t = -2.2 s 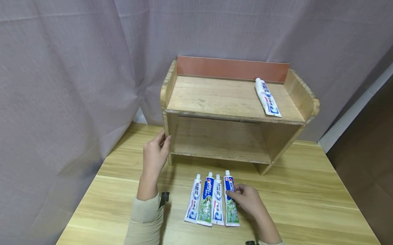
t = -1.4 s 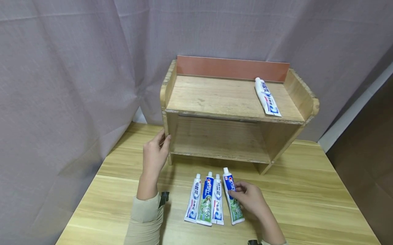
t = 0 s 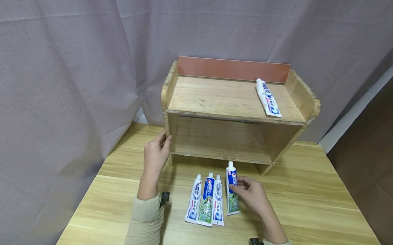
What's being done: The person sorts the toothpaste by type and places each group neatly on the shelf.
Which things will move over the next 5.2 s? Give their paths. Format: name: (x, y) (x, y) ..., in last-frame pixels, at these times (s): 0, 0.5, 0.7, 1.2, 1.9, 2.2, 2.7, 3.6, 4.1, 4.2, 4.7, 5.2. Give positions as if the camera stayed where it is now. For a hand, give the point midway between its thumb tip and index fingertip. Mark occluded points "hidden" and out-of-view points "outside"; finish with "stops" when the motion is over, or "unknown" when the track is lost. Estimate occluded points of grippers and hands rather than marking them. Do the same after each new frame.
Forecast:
blue and green toothpaste tube: (232, 189) (233, 186) (233, 186) (233, 184) (233, 182) (233, 181) (232, 179) (233, 175) (235, 170) (236, 169) (236, 167) (237, 165)
right hand: (237, 183) (238, 181) (238, 180) (238, 178) (238, 176) (238, 176) (238, 173) (239, 169) (242, 165) (242, 165) (243, 163) (243, 161)

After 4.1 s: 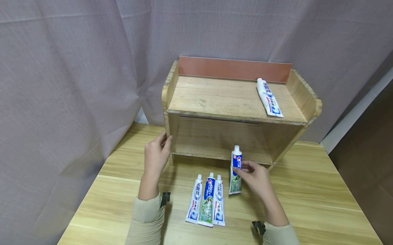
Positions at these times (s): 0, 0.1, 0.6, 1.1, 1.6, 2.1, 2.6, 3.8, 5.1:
blue and green toothpaste tube: (236, 170) (236, 169) (237, 167) (238, 166) (238, 164) (239, 163) (241, 161) (242, 155) (243, 151)
right hand: (242, 165) (243, 165) (244, 163) (244, 161) (245, 160) (246, 158) (248, 156) (249, 150) (250, 145)

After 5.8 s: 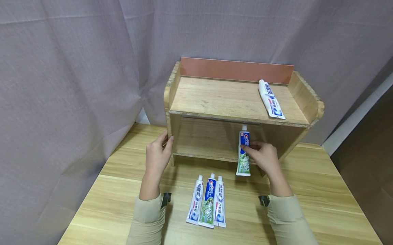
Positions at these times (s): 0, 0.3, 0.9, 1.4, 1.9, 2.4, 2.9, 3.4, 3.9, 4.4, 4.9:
blue and green toothpaste tube: (244, 151) (244, 151) (245, 148) (246, 144) stops
right hand: (252, 144) (252, 143) (252, 140) (253, 137) (253, 136) (253, 136) (254, 136) (255, 137) (256, 138) (256, 140) (257, 142)

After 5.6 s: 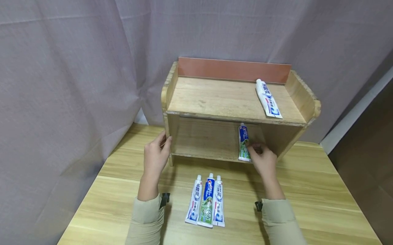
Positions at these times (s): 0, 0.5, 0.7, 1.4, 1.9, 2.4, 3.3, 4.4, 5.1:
right hand: (256, 146) (256, 146) (256, 148) (257, 150) (259, 152) (258, 163) (234, 181) (225, 188) (225, 194)

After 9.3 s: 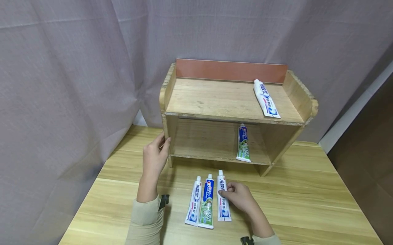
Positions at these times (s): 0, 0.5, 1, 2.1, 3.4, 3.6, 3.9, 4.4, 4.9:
white toothpaste tube: (223, 197) (223, 195) (223, 192) (223, 189) (223, 185) (223, 184) stops
right hand: (228, 191) (228, 189) (229, 187) (229, 184) (229, 181) stops

